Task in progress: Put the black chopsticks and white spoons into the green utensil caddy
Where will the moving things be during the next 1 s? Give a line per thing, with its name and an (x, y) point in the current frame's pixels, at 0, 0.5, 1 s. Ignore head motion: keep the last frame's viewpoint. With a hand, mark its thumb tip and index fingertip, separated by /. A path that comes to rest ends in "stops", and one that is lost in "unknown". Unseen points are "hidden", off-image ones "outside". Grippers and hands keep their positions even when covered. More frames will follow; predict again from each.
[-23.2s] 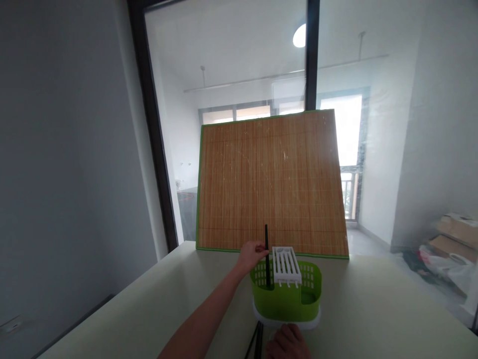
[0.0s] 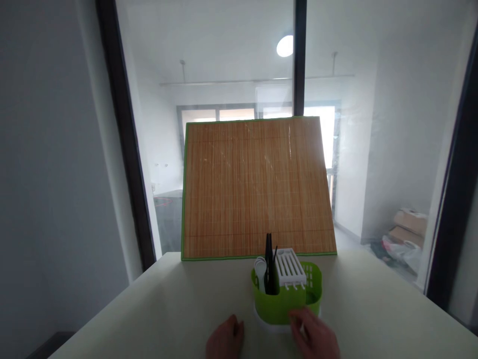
right hand: (294, 324)/(289, 320) (305, 307)/(306, 299) (278, 296)/(277, 278)

